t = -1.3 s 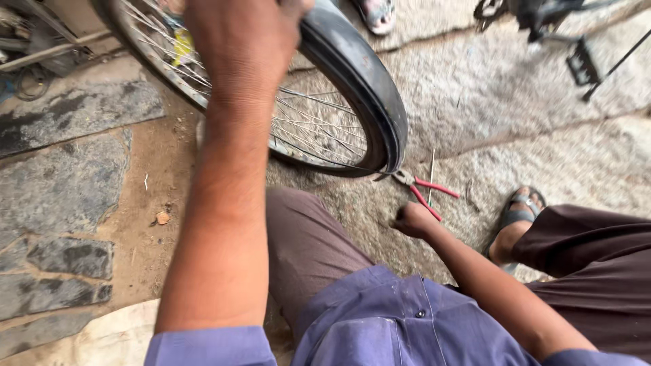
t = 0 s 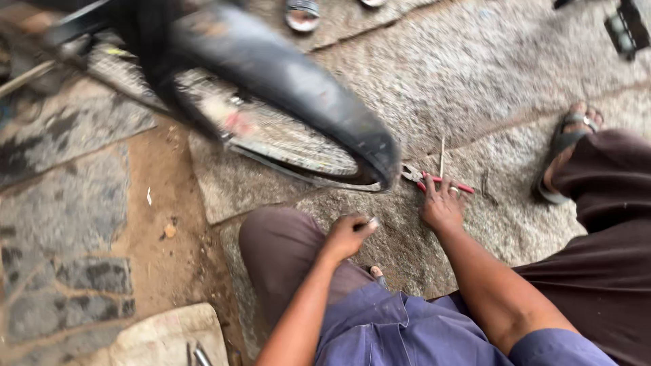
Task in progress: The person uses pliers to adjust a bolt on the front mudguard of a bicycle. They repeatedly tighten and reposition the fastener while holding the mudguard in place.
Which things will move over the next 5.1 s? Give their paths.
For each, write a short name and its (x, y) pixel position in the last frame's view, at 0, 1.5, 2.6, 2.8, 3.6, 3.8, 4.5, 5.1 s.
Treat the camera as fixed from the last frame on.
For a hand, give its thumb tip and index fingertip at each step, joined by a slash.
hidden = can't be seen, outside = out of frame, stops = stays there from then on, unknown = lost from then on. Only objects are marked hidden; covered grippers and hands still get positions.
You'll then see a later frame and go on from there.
red-handled pliers: (427, 180) (473, 134) (380, 246) (365, 268) (372, 267) (376, 280) (369, 267) (359, 290)
small silver metal clamp: (370, 224) (306, 205) (306, 217) (290, 238) (302, 250) (308, 286) (298, 243) (299, 266)
left hand: (372, 226)/(365, 227) (298, 228)/(318, 218) (279, 222)/(302, 190) (240, 223)/(299, 204) (259, 225)/(314, 219) (267, 238)/(340, 253) (248, 223)/(311, 211) (245, 228)/(278, 197)
right hand: (424, 205)/(431, 173) (443, 178)/(445, 159) (376, 278)/(380, 241) (366, 296)/(369, 273) (377, 292)/(371, 240) (380, 303)/(374, 263) (375, 293)/(369, 244) (378, 311)/(366, 293)

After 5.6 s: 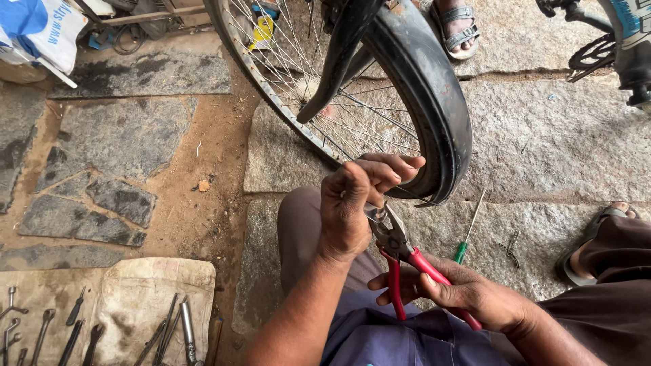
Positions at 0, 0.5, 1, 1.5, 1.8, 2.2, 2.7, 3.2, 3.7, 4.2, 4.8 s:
red-handled pliers: (404, 260) (412, 267) (414, 264) (419, 273) (420, 272) (415, 280) (412, 283) (416, 278) (416, 281) (413, 273) (413, 276)
small silver metal clamp: (374, 210) (392, 218) (382, 199) (396, 209) (396, 211) (393, 226) (395, 225) (396, 225) (392, 223) (388, 221) (385, 231)
left hand: (353, 168)/(384, 194) (370, 176)/(417, 199) (348, 154)/(403, 148) (366, 169)/(420, 184) (356, 170)/(415, 174) (376, 182)/(430, 214) (403, 182)/(439, 229) (396, 172)/(438, 213) (410, 179)/(434, 226) (388, 176)/(428, 217) (402, 187)/(430, 222)
right hand: (425, 280)/(386, 263) (426, 295)/(390, 295) (430, 293)/(390, 285) (423, 295)/(397, 304) (430, 293)/(393, 295) (419, 306)/(397, 313) (416, 308)/(377, 290) (424, 299)/(382, 273) (419, 302)/(384, 277) (421, 299)/(401, 307) (415, 296)/(389, 282)

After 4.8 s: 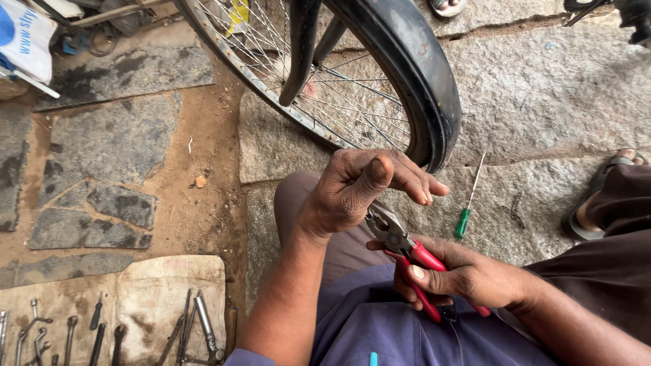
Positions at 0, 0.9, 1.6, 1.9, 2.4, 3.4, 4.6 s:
red-handled pliers: (408, 254) (426, 225) (421, 223) (423, 223) (419, 224) hidden (425, 249)
small silver metal clamp: (370, 215) (378, 180) (371, 180) (367, 186) (374, 190) (357, 160) (385, 167)
left hand: (382, 168)/(417, 199) (372, 189)/(381, 172) (345, 144)/(376, 168) (356, 153)/(371, 173) (354, 157)/(396, 179) (347, 158)/(350, 157) (410, 192)/(367, 114)
right hand: (411, 274)/(385, 262) (424, 250)/(421, 254) (413, 245)/(407, 215) (415, 246)/(410, 200) (408, 252)/(401, 229) (454, 273)/(429, 258) (392, 209)/(376, 138)

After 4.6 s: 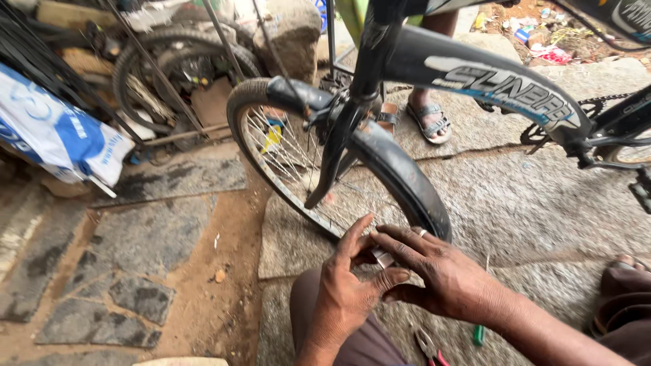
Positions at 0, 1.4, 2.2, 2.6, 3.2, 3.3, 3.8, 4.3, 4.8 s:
small silver metal clamp: (384, 257) (436, 239) (433, 242) (432, 241) (447, 221) (446, 214) (394, 134) (374, 150) (390, 133)
left hand: (404, 278)/(368, 215) (361, 128)/(368, 111) (362, 125)/(369, 116) (360, 125)/(366, 115) (280, 121)/(272, 122) (259, 112)/(256, 112) (265, 72)/(260, 78) (267, 79)/(263, 86) (272, 78)/(268, 85)
right hand: (392, 295)/(375, 233) (422, 252)/(425, 204) (421, 258)/(421, 210) (421, 259)/(420, 212) (427, 237)/(444, 195) (429, 230)/(444, 192) (391, 142)/(395, 141) (349, 180)/(375, 130) (378, 145)/(386, 126)

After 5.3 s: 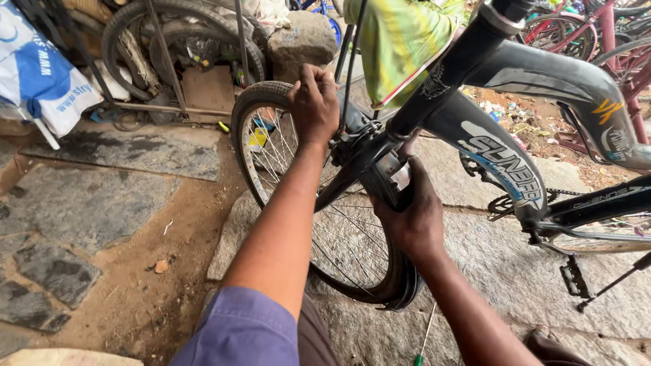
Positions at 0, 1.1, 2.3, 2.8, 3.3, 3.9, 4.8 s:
small silver metal clamp: (401, 177) (382, 170) (388, 166) (387, 161) (397, 158) (399, 155) hidden
black bicycle with front mudguard: (387, 147) (380, 142) (392, 140) (392, 142) (395, 137) (397, 135) (396, 169)
left hand: (326, 73)/(320, 79) (312, 67)/(311, 75) (347, 54)/(341, 61) (324, 147)/(320, 152) (380, 180)/(381, 175) (405, 167)/(387, 96) (403, 179)/(380, 138)
right hand: (374, 203)/(410, 161) (364, 199)/(400, 155) (405, 166)/(402, 151) (407, 161)/(409, 160) (393, 181)/(391, 170) (409, 157)/(407, 153) (462, 189)/(458, 190)

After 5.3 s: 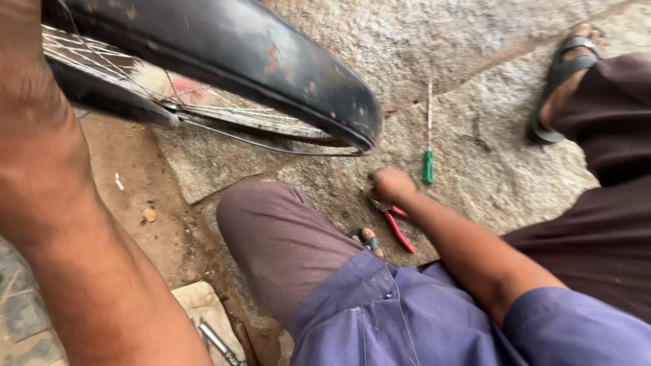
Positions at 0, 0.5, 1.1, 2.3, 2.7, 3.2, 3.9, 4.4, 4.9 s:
small silver metal clamp: hidden hidden outside outside outside outside outside (84, 4) (80, 21)
right hand: (378, 183)/(375, 180) (380, 151)/(385, 151) outside outside outside outside outside outside outside

